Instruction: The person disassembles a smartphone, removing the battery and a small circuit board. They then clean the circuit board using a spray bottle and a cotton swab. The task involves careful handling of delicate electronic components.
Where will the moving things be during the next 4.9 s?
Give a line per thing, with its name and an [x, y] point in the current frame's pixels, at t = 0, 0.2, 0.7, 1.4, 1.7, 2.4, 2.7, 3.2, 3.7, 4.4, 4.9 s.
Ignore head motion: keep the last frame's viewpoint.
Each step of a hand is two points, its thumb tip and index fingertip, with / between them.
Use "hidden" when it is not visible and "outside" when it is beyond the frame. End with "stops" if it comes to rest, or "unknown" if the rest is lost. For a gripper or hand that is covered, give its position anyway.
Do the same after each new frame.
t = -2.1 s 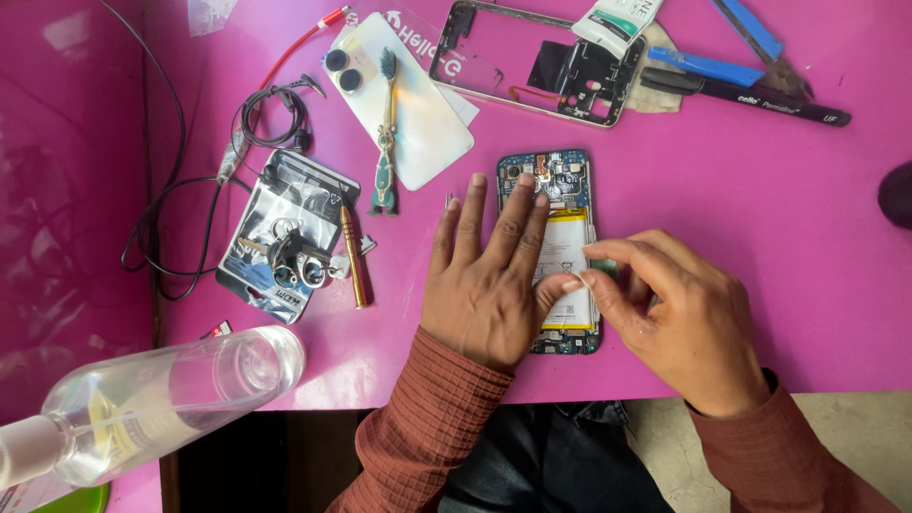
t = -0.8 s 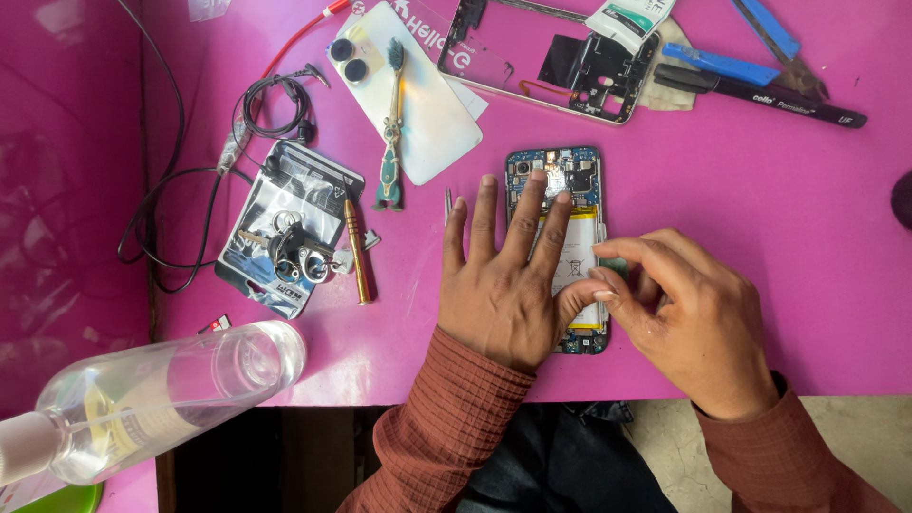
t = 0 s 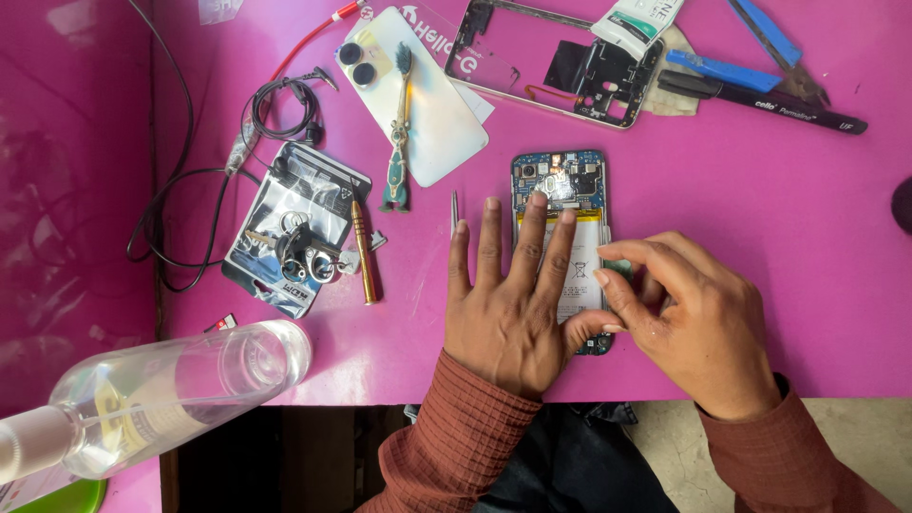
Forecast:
left hand: [619, 320]/[559, 211] [621, 316]/[562, 206] [622, 315]/[556, 211] [648, 172]/[570, 216] [692, 163]/[596, 179] [684, 142]/[588, 147] [686, 145]/[591, 144] [708, 124]/[596, 148] [690, 140]/[600, 130] [550, 323]/[530, 283] [617, 313]/[569, 259]
right hand: [603, 277]/[608, 253] [599, 279]/[606, 253] [600, 277]/[607, 252] [603, 270]/[608, 247] [603, 271]/[613, 250] [605, 275]/[609, 252] [604, 272]/[608, 250] [606, 273]/[610, 250] [606, 276]/[613, 252] [616, 265]/[621, 232] [622, 267]/[620, 233]

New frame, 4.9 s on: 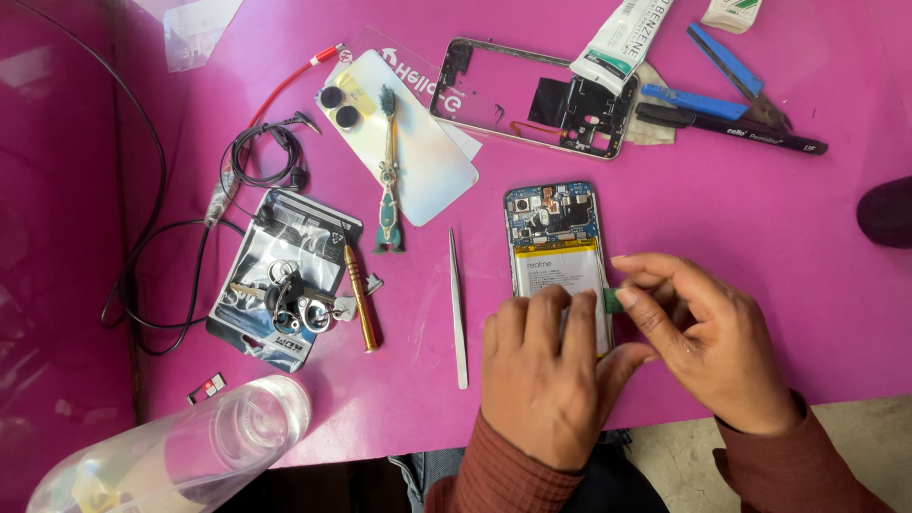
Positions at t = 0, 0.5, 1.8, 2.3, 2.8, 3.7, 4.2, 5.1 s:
silver battery with yellow edges: [561, 301] [565, 311] [568, 312] [561, 306] [558, 307] [482, 313] [478, 310] [485, 298]
left hand: [635, 348]/[583, 299] [620, 303]/[588, 316] [615, 299]/[589, 310] [607, 295]/[580, 307] [606, 299]/[580, 307] [483, 332]/[433, 294] [477, 341]/[446, 310] [440, 368]/[424, 338]
right hand: [628, 299]/[622, 265] [635, 297]/[627, 266] [636, 329]/[639, 247] [624, 336]/[623, 266] [617, 344]/[618, 284] [618, 329]/[614, 273] [604, 356]/[591, 307] [588, 394]/[581, 354]

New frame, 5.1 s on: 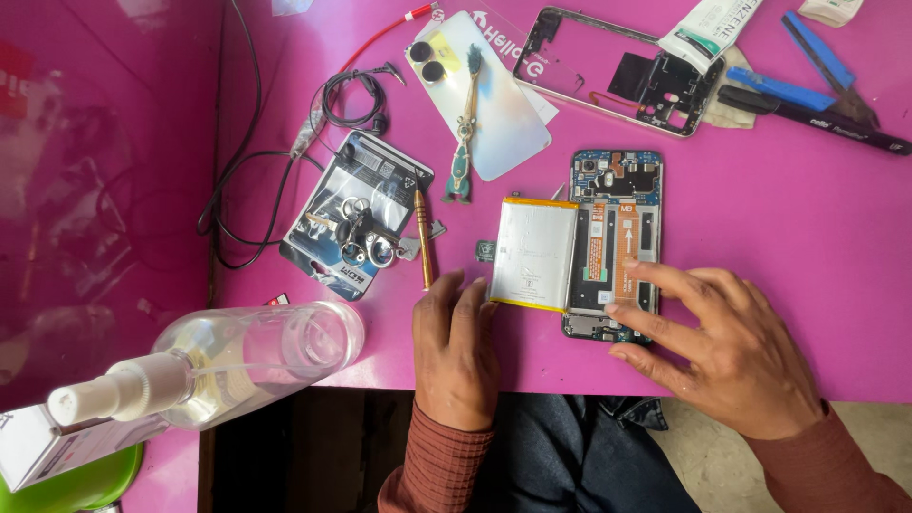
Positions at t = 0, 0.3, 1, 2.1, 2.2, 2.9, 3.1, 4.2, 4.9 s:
metal tweezers: [516, 256] [516, 252] [478, 281] [590, 429] [582, 421] [524, 362] [530, 372] [529, 396] [525, 385]
left hand: [486, 308]/[477, 276] [486, 319]/[477, 271] [473, 350]/[463, 345] [532, 418]/[532, 416] [568, 429]/[575, 418] [571, 365]/[551, 336] [574, 368]/[563, 340] [575, 387]/[558, 359] [564, 373]/[549, 353]
right hand: [623, 354]/[621, 316] [625, 351]/[621, 307] [626, 349]/[631, 312] [627, 430]/[630, 427] [617, 431]/[619, 425] [622, 355]/[627, 299] [624, 350]/[630, 307] [632, 352]/[628, 317] [633, 354]/[630, 318]

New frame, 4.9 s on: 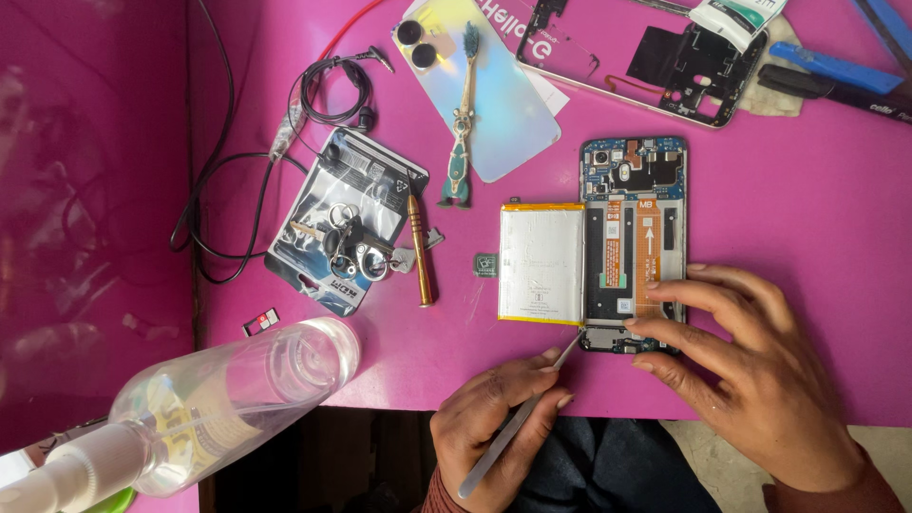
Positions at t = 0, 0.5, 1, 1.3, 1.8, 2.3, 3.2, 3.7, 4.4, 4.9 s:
metal tweezers: [522, 413] [522, 410] [535, 413] [515, 375] [527, 401] [520, 395] [529, 401] [538, 384] [575, 425] [591, 427]
left hand: [565, 398]/[549, 377] [565, 398]/[551, 372] [580, 389]/[569, 365] [567, 374]/[564, 348] [572, 384]/[563, 356] [581, 388]/[570, 361] [586, 396]/[567, 353] [595, 377]/[578, 349] [606, 393]/[595, 379] [605, 397]/[605, 394]
right hand: [642, 368]/[640, 327] [645, 366]/[637, 324] [646, 367]/[638, 323] [646, 365]/[639, 322] [648, 361]/[641, 318] [646, 361]/[644, 319] [642, 356]/[638, 314] [642, 355]/[640, 314] [642, 350]/[639, 314] [621, 351]/[614, 313]

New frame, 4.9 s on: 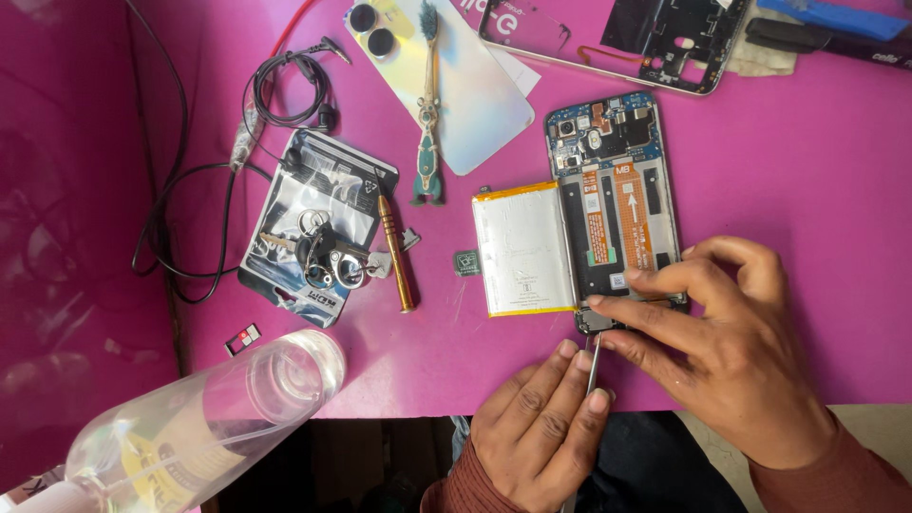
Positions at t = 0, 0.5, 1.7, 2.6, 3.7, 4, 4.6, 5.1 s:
opened smartphone body: [617, 214] [614, 212] [611, 214] [579, 222] [608, 223] stops
metal tweezers: [583, 423] [586, 423] [508, 427] [420, 404] [526, 418] [552, 416] [552, 411] [590, 417]
small black and silver cover plate: [606, 319] [608, 319] [541, 341] [429, 233] stops
left hand: [597, 390]/[595, 389] [600, 398]/[593, 395] [567, 403]/[525, 384] [441, 385]/[422, 338] [554, 406]/[534, 389] [582, 402]/[574, 377] [583, 388]/[578, 372] [601, 395]/[596, 376]
right hand: [612, 339]/[601, 300] [612, 336]/[604, 300] [638, 315]/[645, 289] [661, 264]/[660, 236] [649, 348]/[644, 302] [638, 351]/[637, 303] [637, 349]/[639, 308] [633, 342]/[641, 311]

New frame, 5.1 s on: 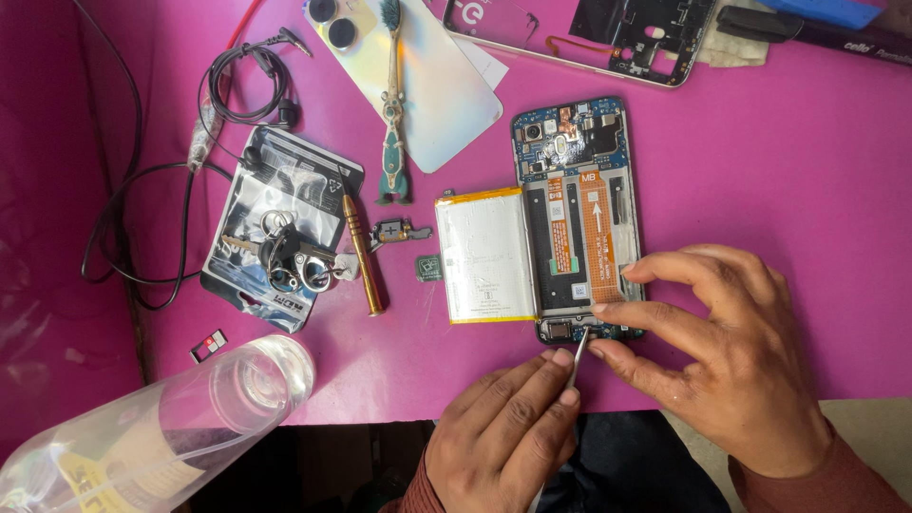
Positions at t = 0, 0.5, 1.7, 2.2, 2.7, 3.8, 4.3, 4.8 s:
metal tweezers: [557, 422] [560, 416] [510, 418] stops
left hand: [570, 399]/[563, 381] [567, 394]/[560, 386] [546, 383]/[529, 378] [546, 385]/[532, 377] [545, 387]/[530, 378] [538, 388]/[527, 382] [539, 389]/[527, 380] [536, 385]/[529, 372]
right hand: [606, 343]/[613, 312] [606, 344]/[609, 311] [603, 355]/[596, 321] [601, 351]/[600, 320] [606, 353]/[594, 316] [621, 345]/[616, 310] [616, 350]/[604, 315] [628, 341]/[627, 311]

